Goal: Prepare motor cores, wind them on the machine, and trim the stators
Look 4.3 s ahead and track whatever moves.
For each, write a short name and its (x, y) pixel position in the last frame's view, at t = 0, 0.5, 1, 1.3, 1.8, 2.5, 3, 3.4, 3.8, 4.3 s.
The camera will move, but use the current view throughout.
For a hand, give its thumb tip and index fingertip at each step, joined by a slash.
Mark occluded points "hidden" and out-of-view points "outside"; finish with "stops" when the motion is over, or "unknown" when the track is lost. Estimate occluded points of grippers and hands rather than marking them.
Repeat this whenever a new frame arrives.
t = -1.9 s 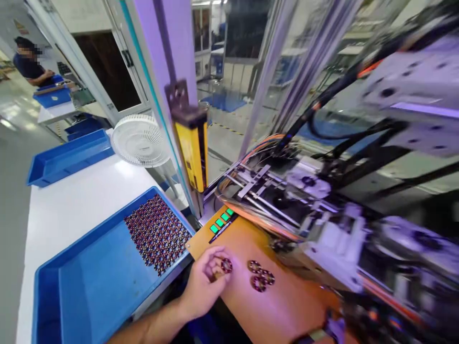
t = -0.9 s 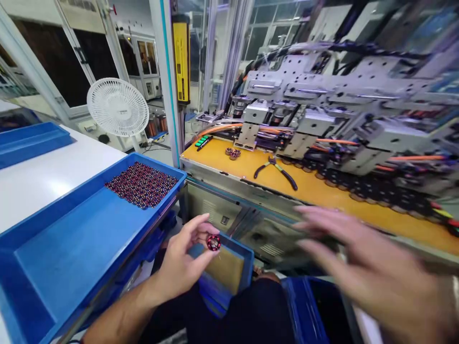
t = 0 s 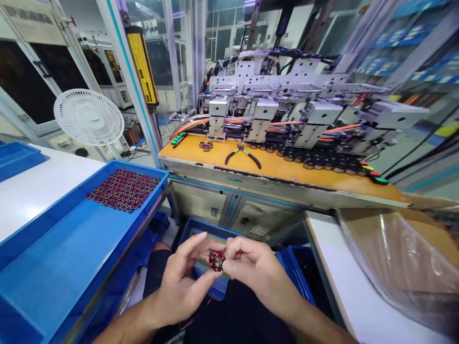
red wire-wound stator: (217, 260) (221, 257) (218, 263) (217, 266) (230, 292) (225, 283) (224, 283) (223, 288) (223, 289) (223, 282)
left hand: (218, 272)/(207, 234) (220, 271)/(212, 230) (222, 281)/(222, 255) (219, 283)/(221, 257) (230, 309)/(236, 290) (226, 299)/(230, 275) (225, 304)/(232, 272) (226, 317)/(230, 279) (219, 314)/(229, 279) (227, 305)/(230, 273)
right hand: (221, 263)/(229, 268) (230, 255)/(235, 268) (224, 255)/(233, 272) (224, 260)/(238, 275) (216, 270)/(222, 277) (229, 271)/(233, 287) (235, 278)/(241, 298) (236, 295)/(247, 317) (239, 293)/(232, 293) (236, 276)/(234, 284)

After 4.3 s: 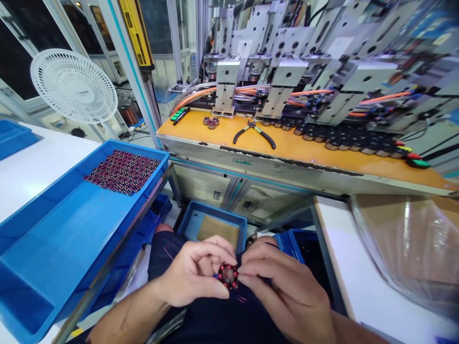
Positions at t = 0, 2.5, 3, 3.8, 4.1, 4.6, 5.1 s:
red wire-wound stator: (228, 276) (223, 265) (217, 276) (220, 255) (221, 251) (221, 259) (228, 244)
left hand: (233, 302)/(237, 266) (215, 284)/(223, 260) (194, 261)/(218, 261) (224, 271)/(215, 249) (223, 267)/(218, 254) (223, 280)/(220, 265) (228, 268)/(220, 239)

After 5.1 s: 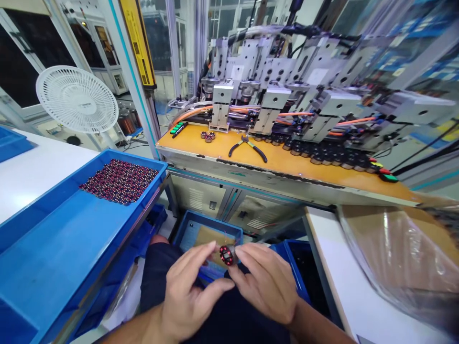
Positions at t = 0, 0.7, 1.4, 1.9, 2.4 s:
red wire-wound stator: (227, 255) (225, 269) (215, 273) (197, 254) (189, 246)
black and green cutting pliers: (246, 144) (246, 144) (246, 144) (242, 148) (260, 212)
left hand: (227, 280)/(219, 250) (229, 282)/(231, 262) (216, 283)/(228, 276) (195, 265)/(203, 263) (188, 257)/(193, 254)
right hand: (233, 257)/(232, 255) (234, 271)/(234, 282) (230, 268)/(236, 292) (225, 154)/(239, 143) (258, 227)/(251, 205)

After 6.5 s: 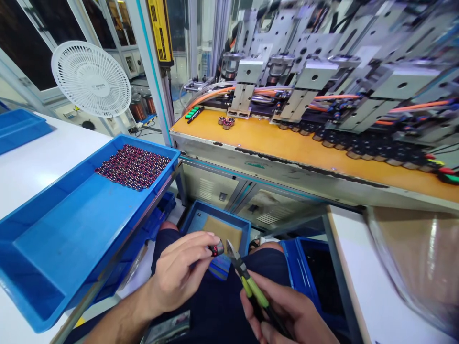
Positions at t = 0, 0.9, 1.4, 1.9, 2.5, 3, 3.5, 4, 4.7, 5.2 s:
red wire-wound stator: (216, 248) (146, 240) (134, 201) hidden hidden hidden hidden hidden hidden hidden
red wire-wound stator: (227, 125) (227, 125) (227, 125) (227, 125) (219, 123) (199, 129) (214, 165) (225, 235) (232, 247) (236, 258)
black and green cutting pliers: (249, 283) (260, 164) (263, 131) stops
left hand: (209, 257)/(215, 255) (151, 242)/(157, 229) (138, 194)/(139, 193) (143, 190)/(141, 187) (226, 119)/(221, 116) (210, 121)/(205, 117) (220, 169)/(203, 145) (225, 250)/(207, 209) (235, 265)/(224, 220) (241, 286)/(245, 251)

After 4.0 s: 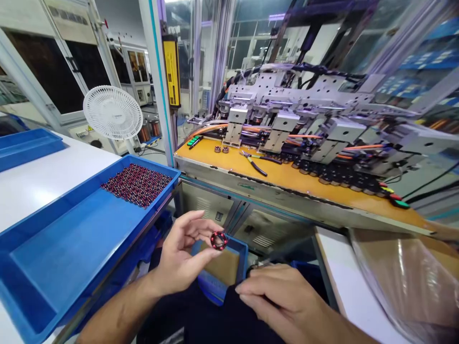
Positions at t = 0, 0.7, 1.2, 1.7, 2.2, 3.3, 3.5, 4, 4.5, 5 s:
red wire-wound stator: (219, 241) (224, 253) (228, 263) (228, 270) (231, 277) (229, 281) (230, 283) (227, 285) (227, 292) (231, 294)
left hand: (219, 252)/(206, 214) (226, 266)/(218, 224) (230, 279)/(233, 251) (235, 287)/(237, 259) (234, 293)/(239, 267) (233, 295)/(236, 268) (233, 298)/(237, 273) (233, 310)/(237, 271) (235, 324)/(239, 279) (232, 319)/(237, 283)
right hand: (243, 287)/(242, 299) (241, 259)/(239, 266) (243, 262)/(243, 273) (248, 258)/(254, 279) (247, 268)/(255, 287) (240, 260)/(250, 278) (238, 268)/(242, 286) (237, 275)/(243, 297) (241, 293)/(247, 312) (249, 298)/(241, 293)

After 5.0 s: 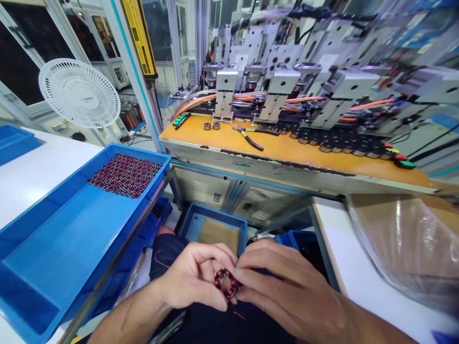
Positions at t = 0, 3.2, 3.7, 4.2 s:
red wire-wound stator: (226, 283) hidden hidden (201, 251)

